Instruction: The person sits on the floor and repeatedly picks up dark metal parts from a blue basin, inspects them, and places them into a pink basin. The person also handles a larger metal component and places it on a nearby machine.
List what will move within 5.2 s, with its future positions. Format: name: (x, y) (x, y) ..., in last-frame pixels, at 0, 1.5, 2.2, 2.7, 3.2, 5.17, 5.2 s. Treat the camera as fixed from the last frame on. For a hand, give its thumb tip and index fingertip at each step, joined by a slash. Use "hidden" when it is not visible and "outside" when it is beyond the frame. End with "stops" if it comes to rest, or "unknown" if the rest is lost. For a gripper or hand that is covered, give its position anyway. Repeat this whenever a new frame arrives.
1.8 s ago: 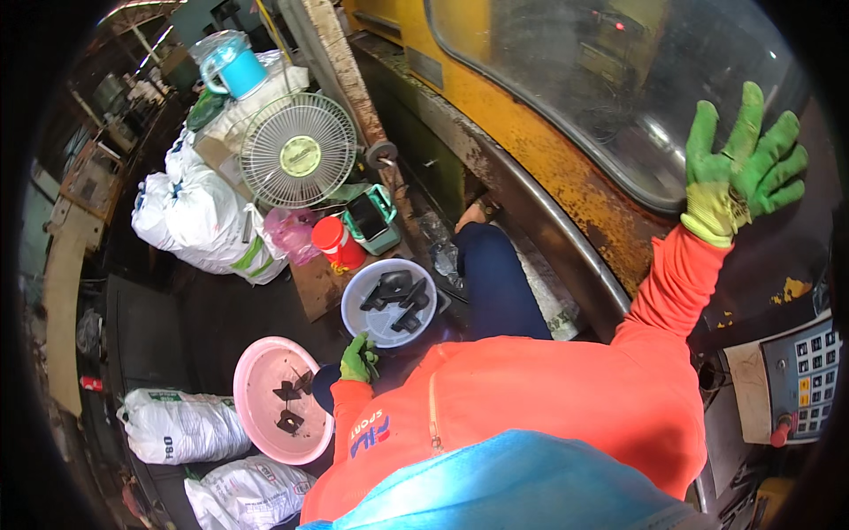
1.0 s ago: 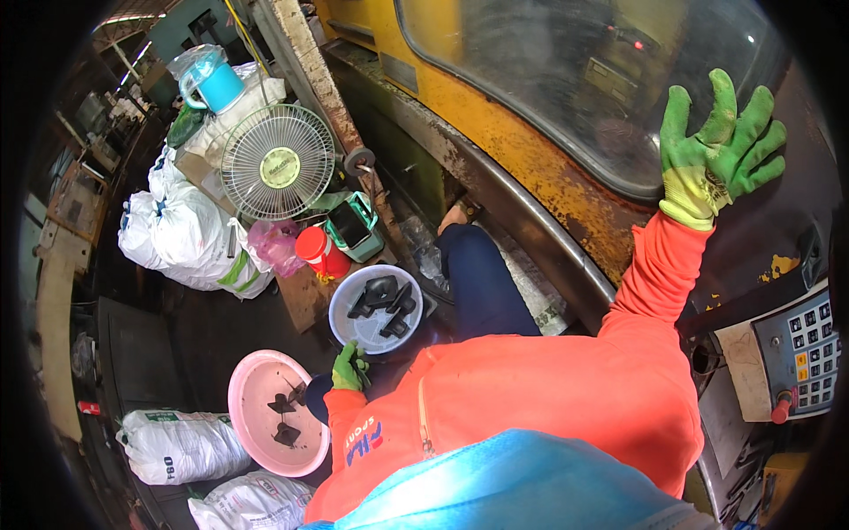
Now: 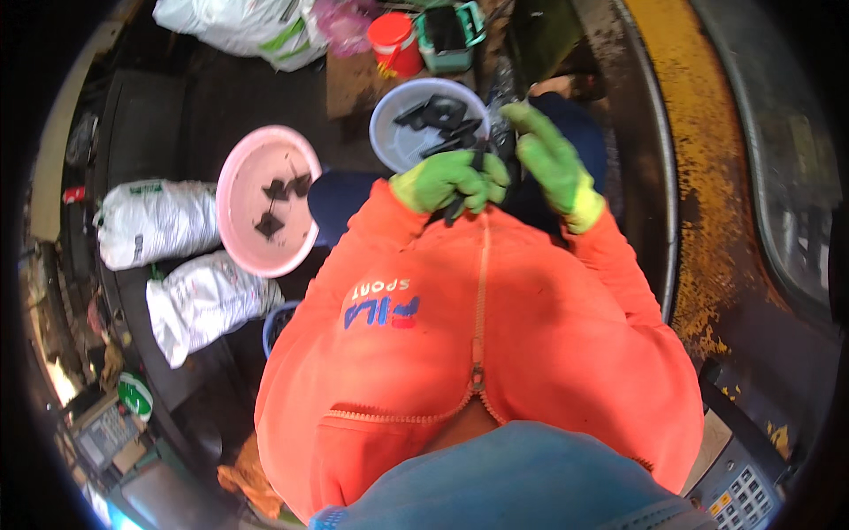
black flanged rubber part: (455, 136) (454, 131) (482, 157) (464, 176) (488, 141) (477, 154) (479, 157)
left hand: (473, 186)/(489, 188) (474, 146)/(457, 107) (497, 173)/(496, 134) (456, 207)/(508, 175) (506, 152)/(479, 106) (497, 173)/(490, 125) (497, 177)/(491, 129)
right hand: (523, 143)/(512, 120) (489, 149)/(476, 137) (459, 186)/(451, 136) (457, 196)/(443, 146) (457, 152)/(455, 119) (455, 190)/(444, 147) (458, 197)/(445, 152)

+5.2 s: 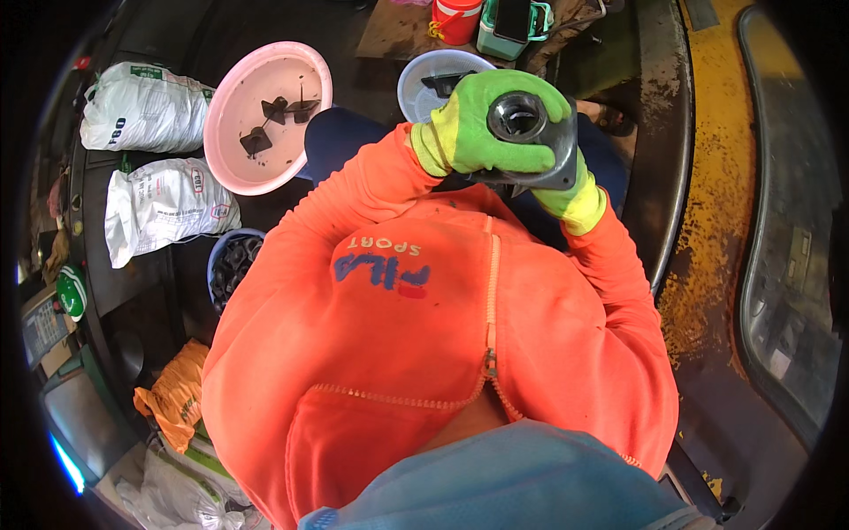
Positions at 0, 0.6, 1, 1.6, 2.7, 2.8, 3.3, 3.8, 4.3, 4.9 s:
black flanged rubber part: (532, 134) (536, 122) (542, 120) (499, 178) (514, 179) (505, 189) (547, 129) (517, 186) (508, 104) (466, 105)
black-handled trimming knife: hidden hidden hidden hidden hidden hidden hidden hidden (553, 131) (527, 106)
left hand: (541, 159)/(555, 114) (531, 153)/(563, 103) (551, 140)/(559, 94) (473, 203)/(526, 194) (498, 213)/(548, 197) (467, 215)/(530, 216) (557, 157)/(562, 104) (504, 216)/(546, 184) (500, 100)/(498, 29) (447, 60)/(487, 67)
right hand: (491, 164)/(496, 117) (490, 139)/(503, 90) (503, 121)/(515, 89) (460, 206)/(474, 127) (500, 191)/(497, 144) (490, 184)/(499, 128) (498, 127)/(519, 87) (502, 204)/(487, 149) (548, 104)/(527, 93) (530, 114)/(523, 98)

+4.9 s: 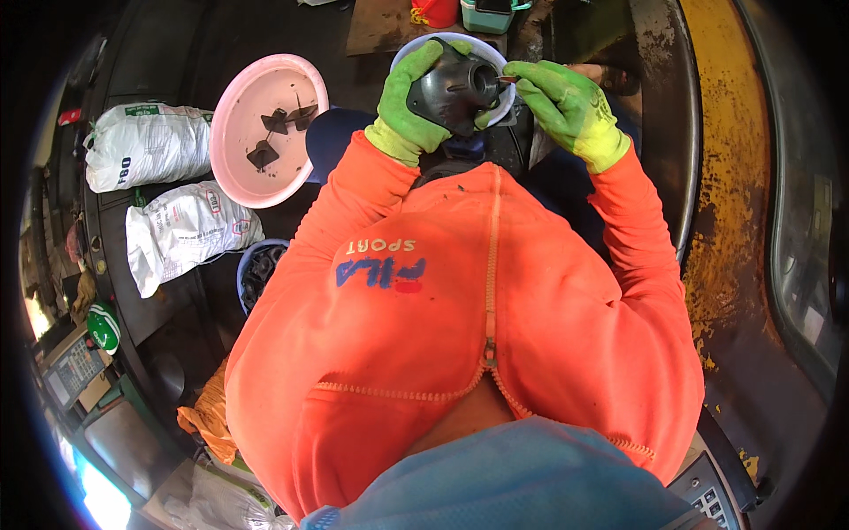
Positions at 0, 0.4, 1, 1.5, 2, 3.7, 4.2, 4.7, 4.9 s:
black flanged rubber part: (455, 90) (449, 76) (452, 69) (439, 69) (459, 86) (438, 85) (312, 108) (312, 282) (337, 281)
black-handled trimming knife: (517, 81) (503, 84) (496, 95) (524, 111) (508, 75) (512, 141) (520, 89) hidden hidden
left hand: (425, 48)/(468, 48) (427, 59)/(460, 29) (468, 101)/(444, 23) (448, 98)/(413, 21) (429, 55)/(477, 35) (458, 121)/(435, 74) (302, 120)/(289, 100) (329, 274)/(323, 276) (348, 281)/(343, 282)
right hand: (522, 89)/(511, 73) (506, 95)/(497, 77) (502, 98)/(482, 108) (509, 73)/(484, 98) (500, 65)/(481, 43) (502, 105)/(465, 131) (514, 93)/(516, 99) (533, 71)/(527, 86) (540, 77)/(532, 89)

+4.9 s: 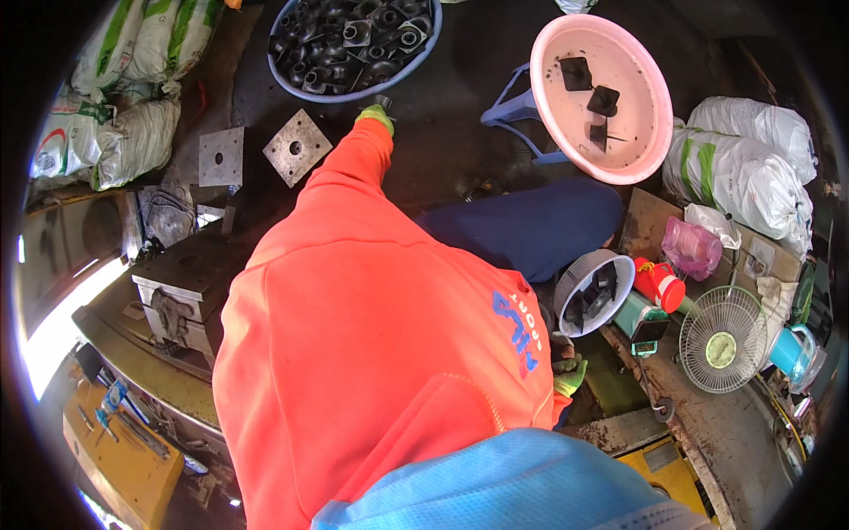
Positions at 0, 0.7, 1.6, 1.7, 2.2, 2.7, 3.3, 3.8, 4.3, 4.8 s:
black flanged rubber part: (381, 103) (358, 88) hidden hidden hidden hidden hidden hidden hidden hidden
black flanged rubber part: (601, 285) (601, 285) (601, 285) (601, 285) (598, 296) (638, 312) (646, 369) (625, 392) (605, 392) (620, 395)
black-handled trimming knife: hidden hidden (630, 381) (634, 381) (609, 378) (631, 377) hidden hidden hidden hidden
left hand: (382, 119)/(378, 110) (366, 104)/(359, 101) (424, 145)/(422, 146) (457, 142)/(457, 144) (609, 290)/(621, 284) (636, 313)/(643, 305) (634, 387)/(662, 390) (617, 417)/(644, 410) (595, 415)/(607, 421) (606, 414)/(640, 410)
right hand: (584, 357)/(576, 349) (616, 364)/(606, 357) (623, 382)/(632, 372) (612, 382)/(627, 372) (605, 380)/(613, 374) (638, 373)/(634, 361) (630, 377)/(638, 365) (631, 387)/(647, 390) (589, 379)/(621, 368) (620, 386)/(638, 391)

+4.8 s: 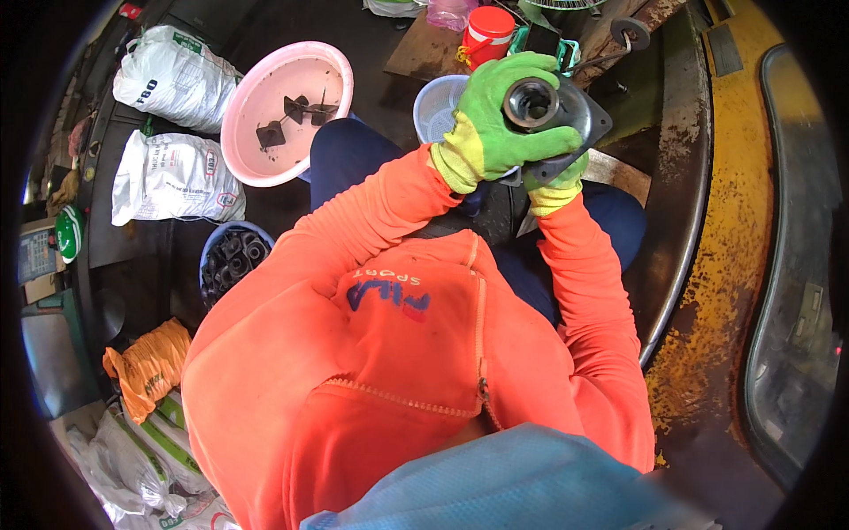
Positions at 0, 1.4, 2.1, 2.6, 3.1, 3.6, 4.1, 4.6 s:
black flanged rubber part: (552, 117) (544, 127) (499, 168) (542, 122) (534, 132) (504, 176) (542, 123) (532, 147)
left hand: (557, 148)/(553, 85) (551, 151)/(562, 98) (470, 193)/(531, 174) (545, 152)/(549, 95) (547, 155)/(550, 103) (487, 221)/(533, 184) (562, 157)/(552, 95) (532, 175)/(556, 132)
right hand: (511, 124)/(532, 89) (504, 120)/(523, 80) (514, 161)/(482, 127) (508, 126)/(521, 87) (501, 129)/(509, 98) (478, 203)/(485, 138) (513, 122)/(522, 90) (484, 185)/(496, 120)

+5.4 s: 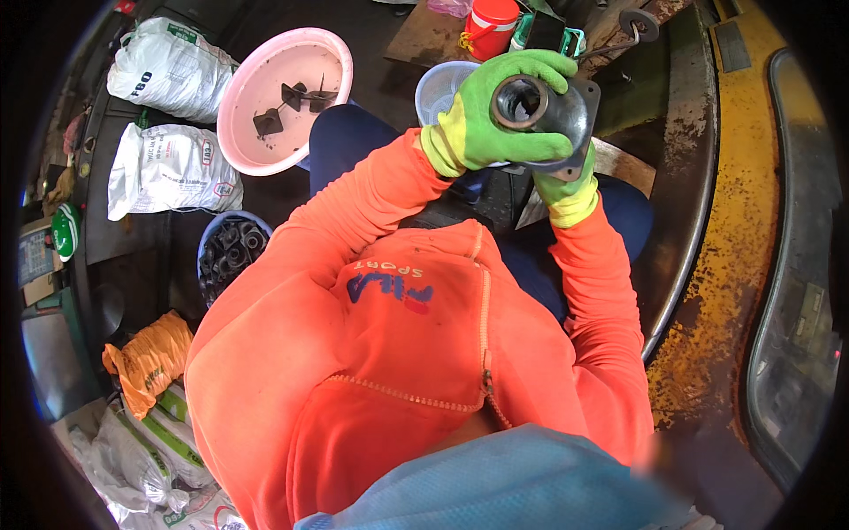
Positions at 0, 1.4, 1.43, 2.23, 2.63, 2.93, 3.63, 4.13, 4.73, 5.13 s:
black flanged rubber part: (544, 114) (563, 139) (561, 140) (452, 37) (527, 97) (497, 110) (465, 103) (473, 80) (494, 89) (496, 106)
black-handled trimming knife: hidden hidden hidden (580, 121) (575, 114) (557, 106) (522, 108) (516, 108) (534, 148) (542, 143)
left hand: (555, 153)/(567, 90) (572, 165)/(572, 112) (569, 166)/(574, 114) (483, 46)/(506, 37) (513, 81)/(507, 41) (463, 60)/(524, 78) (453, 68)/(496, 68) (459, 81)/(491, 36) (500, 120)/(498, 37) (502, 146)/(494, 54)
right hand: (511, 134)/(533, 87) (509, 141)/(526, 95) (506, 145)/(525, 95) (602, 94)/(561, 89) (566, 98)/(548, 88) (540, 92)/(542, 76) (522, 120)/(520, 98) (511, 122)/(502, 109) (534, 122)/(495, 133) (537, 106)/(509, 103)

